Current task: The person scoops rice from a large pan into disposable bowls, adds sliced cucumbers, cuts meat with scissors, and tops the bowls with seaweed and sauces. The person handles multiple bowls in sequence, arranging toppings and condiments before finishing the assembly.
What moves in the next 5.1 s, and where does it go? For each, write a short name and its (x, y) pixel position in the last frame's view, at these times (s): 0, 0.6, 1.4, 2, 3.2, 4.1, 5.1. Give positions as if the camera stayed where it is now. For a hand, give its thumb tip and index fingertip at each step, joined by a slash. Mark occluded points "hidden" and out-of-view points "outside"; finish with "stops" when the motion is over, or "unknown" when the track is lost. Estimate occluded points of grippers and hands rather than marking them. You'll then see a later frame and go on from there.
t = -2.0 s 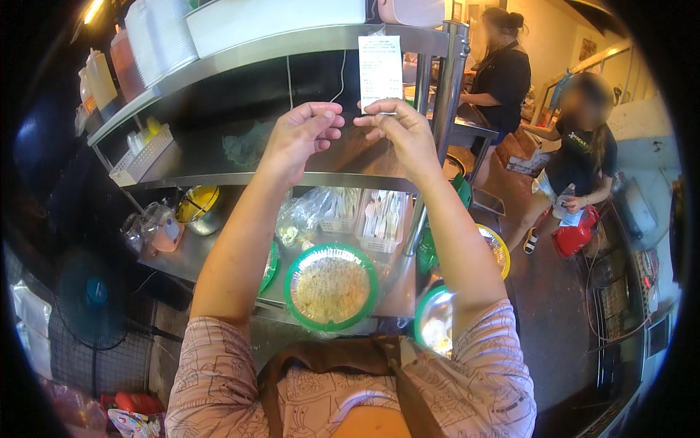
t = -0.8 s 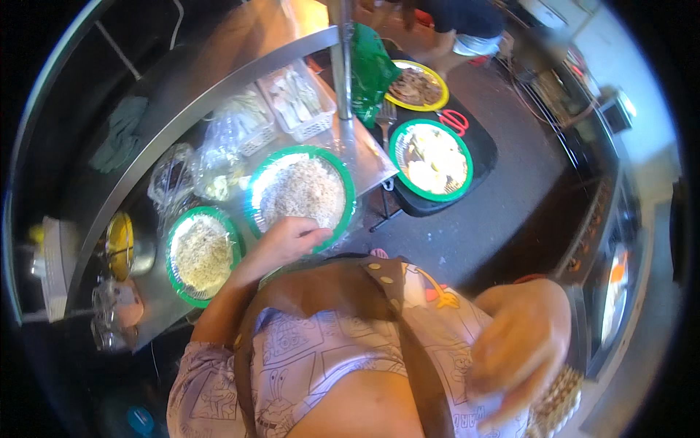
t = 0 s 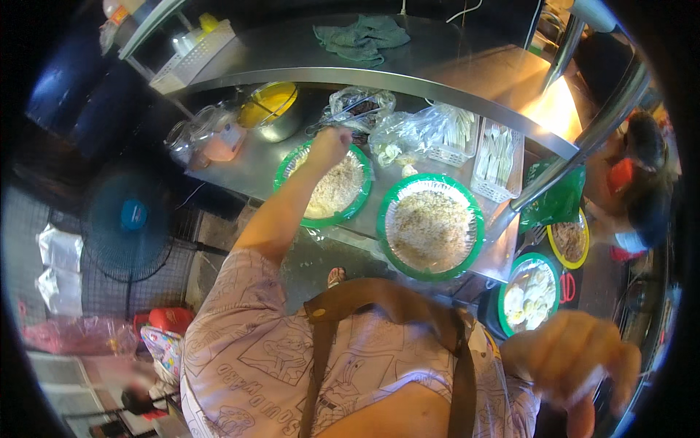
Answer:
metal tongs: (341, 112) (344, 111) (485, 258) (540, 276) (479, 220) (505, 265) (552, 270)
left hand: (350, 142)/(351, 138) (331, 124)/(333, 111) (457, 239)/(465, 229) (526, 259)/(524, 252) (445, 202)/(455, 197) (479, 247)/(484, 238) (541, 253)/(542, 249)
right hand: (552, 415)/(547, 398) (227, 338)/(211, 318) (494, 329)/(495, 330) (527, 333)/(534, 333) (518, 342)/(525, 335) (509, 328)/(512, 328) (539, 314)/(544, 309)

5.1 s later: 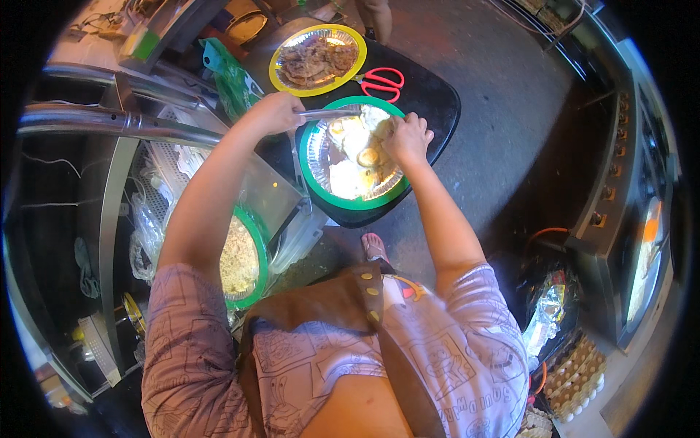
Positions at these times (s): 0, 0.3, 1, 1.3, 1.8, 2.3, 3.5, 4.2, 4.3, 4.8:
metal tongs: (326, 114) (349, 120) (149, 277) (154, 331) (156, 314) (180, 345) hidden (155, 303) stops
fried egg: (375, 117) (377, 118) (170, 258) (172, 330) (179, 313) stops
clear plastic bag of cucumber slices: (162, 243) (162, 243) (162, 243) (162, 243) (162, 243) (162, 243) (162, 243) (156, 268) (150, 271) (159, 261)
left hand: (302, 123)/(302, 116) (325, 125)/(328, 118) (132, 305)/(129, 289) (142, 344)/(141, 335) (154, 335)/(146, 325) (188, 364)/(181, 358) (160, 288)/(145, 284) (158, 289)/(150, 282) (146, 290)/(139, 283) (169, 267)/(170, 261)
right hand: (394, 136)/(393, 125) (400, 133)/(399, 123) (401, 197)/(408, 182) (293, 251)/(289, 237) (201, 303)/(194, 297) (182, 317)/(177, 304) (168, 274)/(164, 273) (182, 256)/(180, 242) (182, 251)/(180, 237) (190, 248)/(187, 246)

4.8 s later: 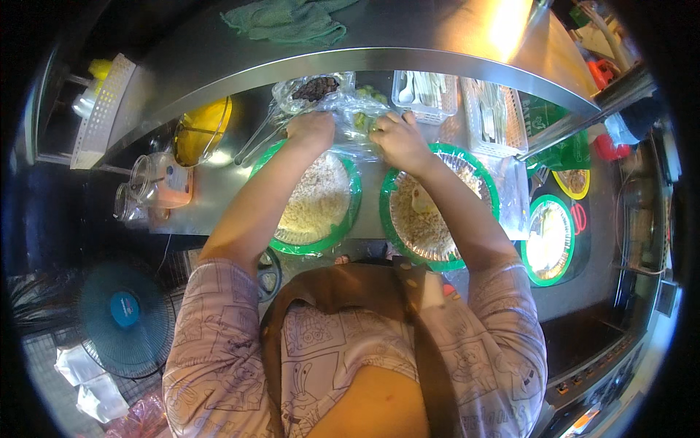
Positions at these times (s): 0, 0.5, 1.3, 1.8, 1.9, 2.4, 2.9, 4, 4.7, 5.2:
clear plastic bag of cucumber slices: (354, 120) (360, 120) (354, 115) (339, 126) (339, 126) (339, 126) (339, 126) (364, 126) (367, 122) (377, 121)
cucumber slice: hidden hidden (353, 116) (328, 137) (309, 145) (315, 169) (318, 167) hidden hidden hidden
cucumber slice: hidden hidden (364, 118) (354, 126) (350, 135) (323, 172) stops
left hand: (325, 130)/(327, 125) (333, 130)/(332, 134) (347, 122)/(346, 113) (317, 134)/(321, 130) (302, 142)/(304, 139) (311, 167)/(309, 167) (304, 164)/(316, 157) (340, 146)/(343, 147) (353, 143)/(357, 126) (355, 118)/(347, 112)
right hand: (383, 147)/(377, 140) (380, 157)/(377, 149) (366, 126)/(365, 113) (359, 128)/(361, 128) (357, 136)/(358, 136) (339, 182)/(328, 174) (342, 182)/(333, 175) (383, 168)/(380, 160) (384, 153)/(382, 142) (405, 131)/(405, 127)

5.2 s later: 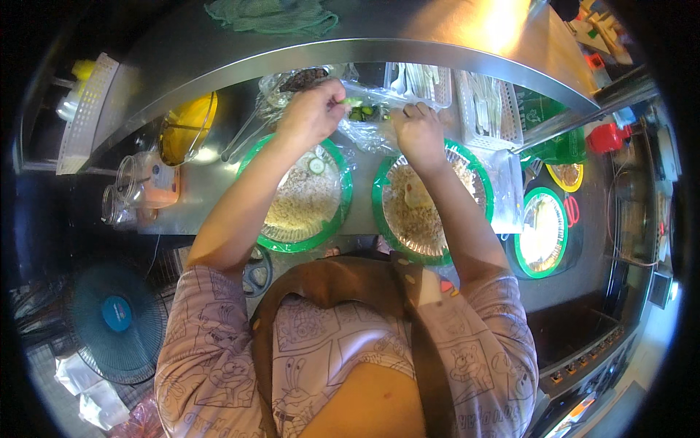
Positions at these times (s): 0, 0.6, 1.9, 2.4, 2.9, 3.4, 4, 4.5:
metal tongs: (243, 135) (243, 135) (243, 135) (243, 135) (243, 135) (243, 135) (253, 126) (264, 116)
clear plastic bag of cucumber slices: (370, 114) (394, 97) (358, 114) (371, 100) (373, 109) (365, 104) (378, 102) (378, 102)
cucumber slice: (350, 102) (417, 136) hidden (460, 193) stops
cucumber slice: hidden (500, 170) hidden (470, 202) stops
left hand: (346, 111)/(338, 105) (412, 142)/(405, 134) (348, 151)/(350, 149) (359, 112)/(362, 105) (383, 111)/(386, 103) (344, 120)/(364, 102) (261, 130)/(260, 111) (268, 156)/(255, 130)
right hand: (398, 124)/(397, 120) (501, 173)/(498, 174) (381, 126)/(373, 113) (373, 127)/(372, 111) (390, 119)/(392, 101) (471, 198)/(474, 187) (466, 264)/(474, 250) (468, 293)/(479, 277)

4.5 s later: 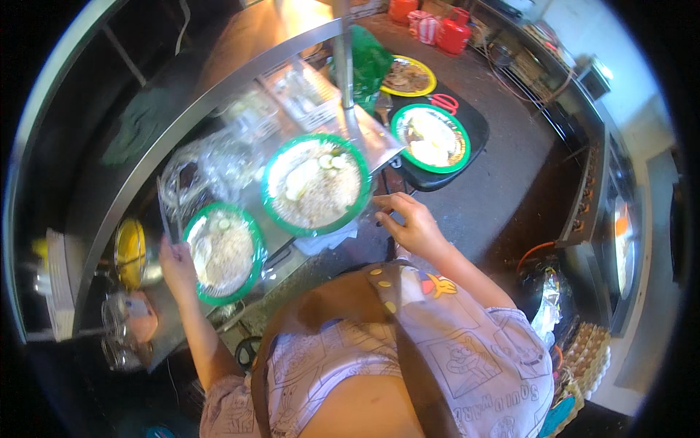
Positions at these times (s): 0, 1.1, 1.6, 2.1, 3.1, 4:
metal tongs: (170, 214) (479, 109) (431, 74) (433, 79) (444, 86) (358, 166)
red-handled scissors: (441, 103) (447, 108) (462, 115) (469, 107) (435, 94) (343, 222)
piece of cooked meat: hidden (410, 82) (410, 82) (410, 82) (414, 73) (322, 180)
left hand: (188, 240)/(171, 229) (459, 130)/(456, 130) (457, 125)/(453, 120) (463, 124)/(458, 120) (443, 115)/(435, 108) (353, 244)/(326, 229)
right hand: (380, 217)/(377, 200) (489, 119)/(491, 116) (431, 77)/(429, 74) (440, 81)/(439, 75) (458, 94)/(451, 97) (379, 172)/(370, 170)

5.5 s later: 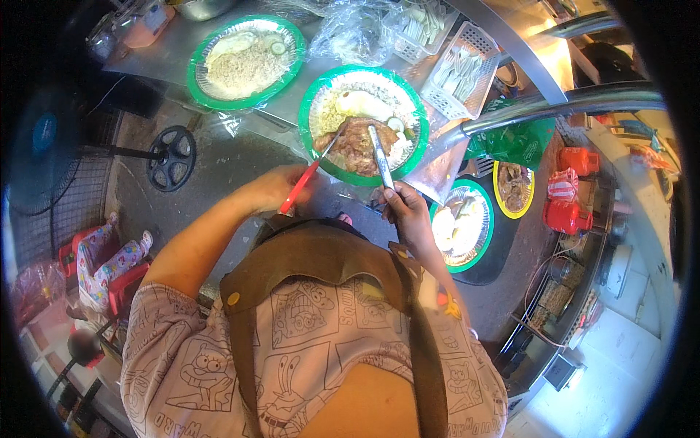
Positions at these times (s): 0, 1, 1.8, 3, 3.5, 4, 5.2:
metal tongs: (382, 164) (396, 161) (391, 166) (423, 174) (413, 173) (400, 171) (391, 173)
red-handled scissors: (308, 175) (313, 174) (327, 178) (353, 189) (372, 189) (344, 188) (335, 189)
piece of cooked meat: (358, 146) (373, 141) (372, 143) (416, 144) (403, 148) (393, 145) (379, 147)
left hand: (308, 200)/(313, 181) (315, 206)/(320, 187) (328, 207)/(330, 193) (349, 204)/(373, 210) (380, 197)/(392, 197) (337, 219)/(342, 191) (336, 218)/(338, 191)
right hand: (389, 191)/(383, 194) (397, 189)/(391, 189) (394, 198)/(390, 201) (418, 204)/(415, 202) (409, 201)/(405, 203) (402, 203)/(396, 204) (395, 203)/(391, 207)

